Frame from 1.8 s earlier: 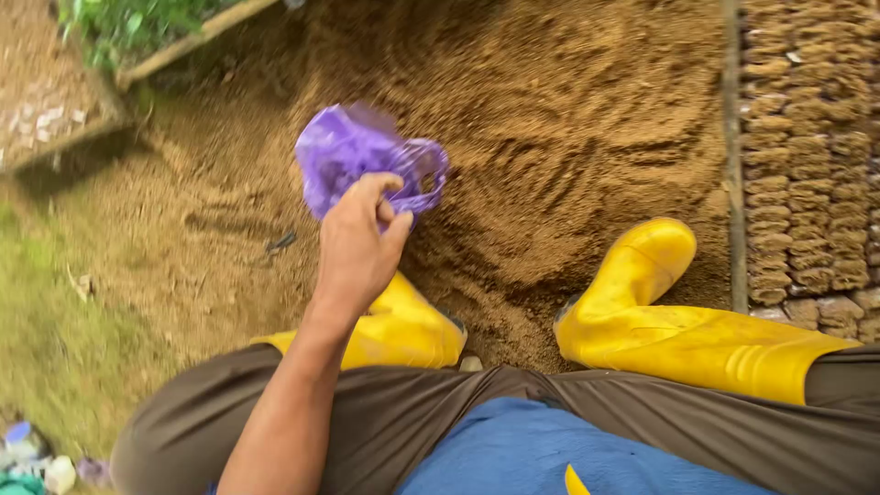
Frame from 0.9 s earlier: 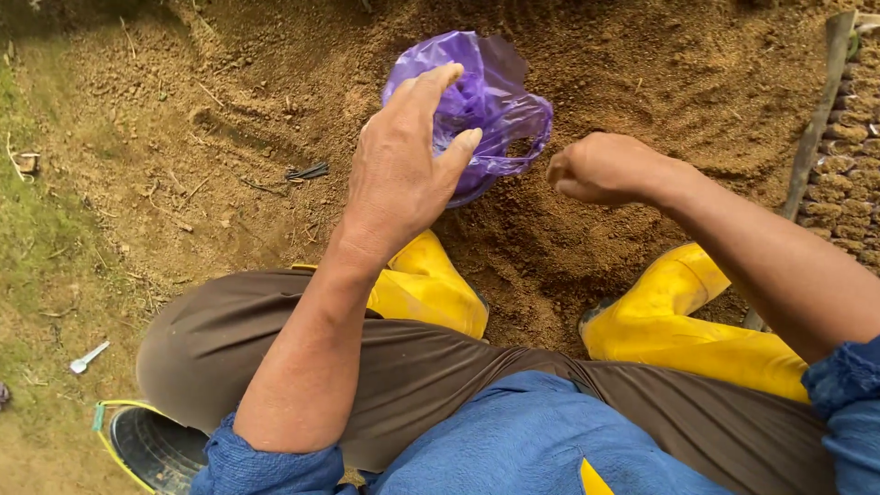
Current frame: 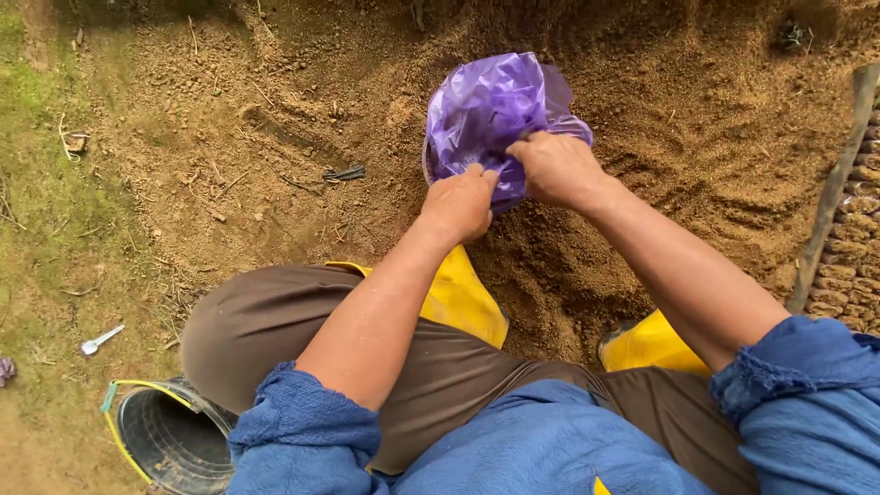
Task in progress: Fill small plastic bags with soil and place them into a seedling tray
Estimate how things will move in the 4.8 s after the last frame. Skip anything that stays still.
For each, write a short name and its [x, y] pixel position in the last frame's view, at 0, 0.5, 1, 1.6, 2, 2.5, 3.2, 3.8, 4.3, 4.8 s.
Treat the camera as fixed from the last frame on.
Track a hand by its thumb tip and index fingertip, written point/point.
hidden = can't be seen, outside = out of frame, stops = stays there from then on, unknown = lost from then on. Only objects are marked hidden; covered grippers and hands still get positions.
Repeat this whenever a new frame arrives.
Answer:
small clear plastic seedling bag: hidden hidden hidden hidden [553, 124] [588, 127] [587, 138] [585, 123] [587, 126] [582, 129]
left hand: [481, 215]/[484, 187] [471, 204]/[487, 180] [460, 192]/[457, 182] [467, 197]/[461, 172] [509, 177]/[517, 145] [579, 143]/[572, 132] [575, 137]/[573, 136] [567, 135]/[571, 101] [576, 144]/[572, 143] [565, 160]/[574, 130]
right hand: [535, 163]/[519, 166] [531, 162]/[515, 169] [512, 144]/[532, 152] [508, 154]/[526, 155] [570, 142]/[575, 139] [600, 144]/[596, 129] [605, 143]/[604, 158] [601, 141]/[604, 140] [595, 147]/[599, 145] [595, 148]/[598, 148]

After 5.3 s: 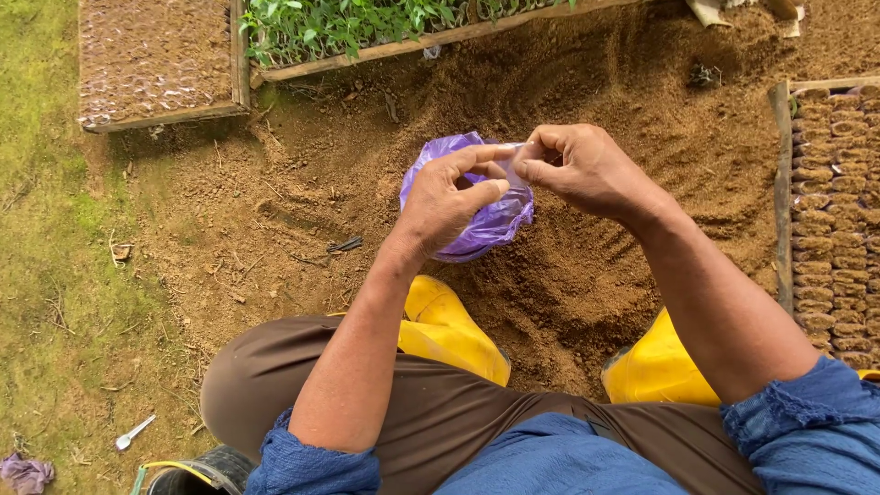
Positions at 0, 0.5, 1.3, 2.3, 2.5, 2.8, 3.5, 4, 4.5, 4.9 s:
small clear plastic seedling bag: [512, 162] [495, 142] [494, 142] [496, 163] [499, 178] [514, 201] [545, 216] stops
left hand: [502, 190]/[511, 151] [479, 178]/[485, 134] [482, 177]/[486, 133] [490, 190]/[490, 151] [493, 201]/[500, 164] [499, 219]/[513, 190] [538, 231]/[545, 204] stops
right hand: [524, 171]/[524, 175] [561, 171]/[559, 151] [504, 256]/[501, 221] [520, 300]/[529, 291] [515, 283]/[529, 285] [560, 177]/[554, 196] [569, 120]/[560, 143] [562, 129]/[555, 154] [558, 130]/[556, 158] [574, 131]/[566, 153]

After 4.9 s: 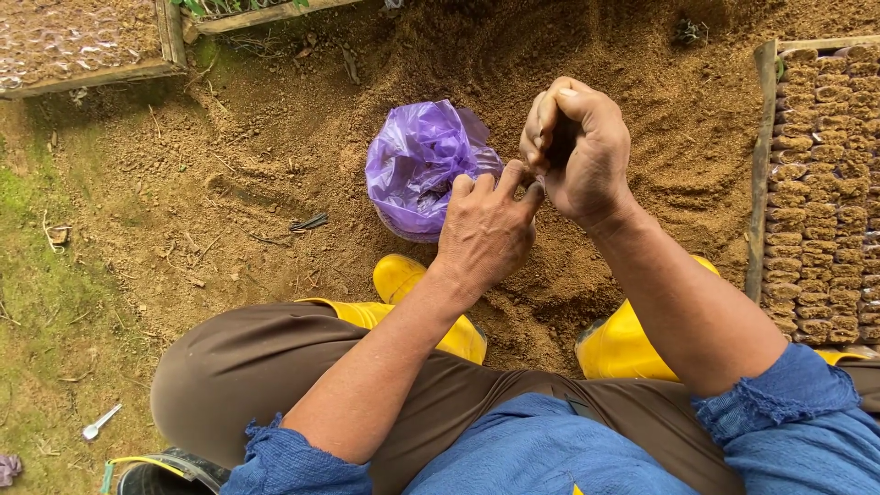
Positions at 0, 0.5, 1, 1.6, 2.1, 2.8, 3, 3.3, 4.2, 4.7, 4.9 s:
small clear plastic seedling bag: [527, 184] [525, 182] [521, 172] [519, 170] [516, 173] [516, 166] [515, 166] [508, 134] [505, 151] [505, 145] [505, 142]
left hand: [522, 206]/[527, 183] [521, 205]/[522, 189] [517, 194]/[516, 169] [507, 196]/[511, 180] [508, 198]/[505, 179] [512, 198]/[513, 164] [512, 195]/[516, 159] [494, 163]/[477, 100] [510, 176]/[503, 112] [510, 174]/[514, 121] [508, 166]/[509, 117]
right hand: [564, 98]/[555, 124] [549, 117]/[528, 130] [553, 131]/[522, 143] [541, 146]/[519, 167] [532, 146]/[514, 164] [533, 171]/[510, 163] [506, 184]/[500, 168] [506, 158]/[500, 134] [511, 175]/[491, 142] [507, 160]/[498, 135] [538, 127]/[510, 91]

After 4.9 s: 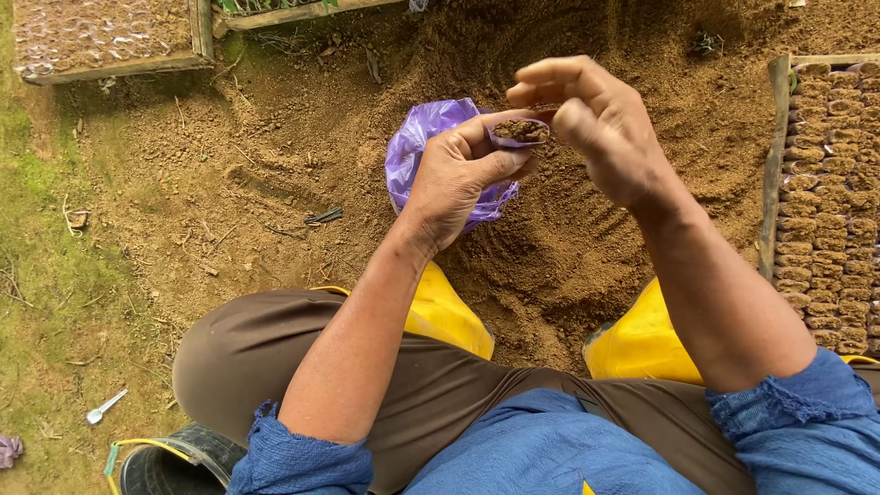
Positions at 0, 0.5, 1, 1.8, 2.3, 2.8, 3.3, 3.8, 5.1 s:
small clear plastic seedling bag: [518, 136] [503, 136] [497, 131] [540, 175] [542, 194] [546, 192] [546, 192] [516, 153] [505, 150]
left hand: [520, 159]/[523, 112] [510, 148]/[506, 107] [503, 151]/[499, 109] [554, 206]/[555, 159] [562, 214]/[560, 180] [565, 216]/[560, 195] [564, 215]/[565, 197] [532, 175]/[536, 155] [521, 159]/[520, 143]
right hand: [552, 118]/[526, 85] [522, 228]/[529, 199] [537, 264]/[532, 251] [645, 33]/[627, 74] [602, 60]/[585, 106] [590, 81]/[580, 128] [575, 103]/[540, 148] [546, 136]/[502, 130] [533, 155]/[496, 128]

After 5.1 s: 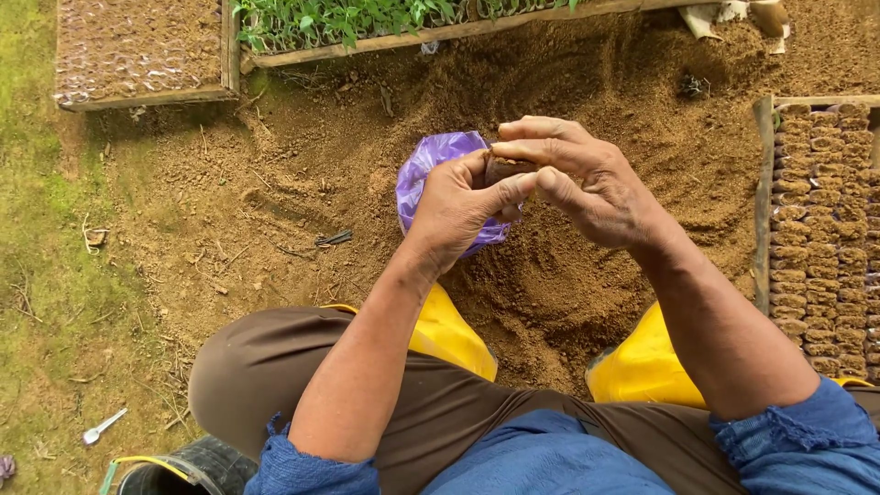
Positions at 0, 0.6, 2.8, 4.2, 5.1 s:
small clear plastic seedling bag: [510, 175] [511, 182] hidden outside outside
left hand: [525, 183]/[523, 170] [520, 173]/[520, 173] [491, 130]/[530, 23] [396, 181]/[395, 137] [485, 181]/[470, 143]

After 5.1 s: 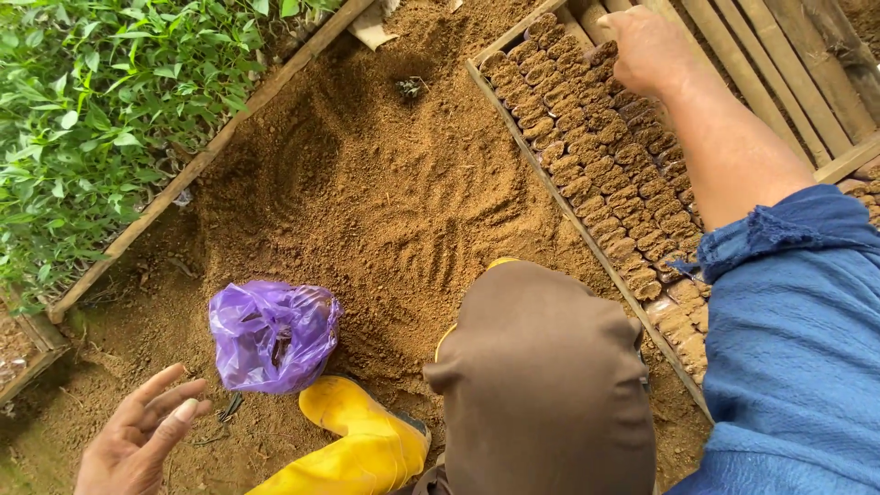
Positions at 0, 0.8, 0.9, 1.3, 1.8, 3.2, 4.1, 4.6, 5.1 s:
small clear plastic seedling bag: hidden hidden hidden hidden hidden [237, 411] [257, 402] [263, 405] [265, 397]
left hand: [187, 415]/[175, 376] [212, 396]/[204, 367] [218, 401]/[223, 383] [280, 393]/[295, 352] [303, 357]/[305, 351] [225, 438]/[208, 414] [248, 417]/[239, 418] [252, 445]/[232, 426] [257, 446]/[248, 414]
right hand: [632, 57]/[604, 21] [435, 107]/[413, 51] [412, 159]/[372, 105] [419, 311]/[382, 261] [432, 301]/[391, 261] [277, 403]/[267, 389] [273, 399]/[262, 390] [281, 393]/[270, 386] [291, 389]/[272, 386]

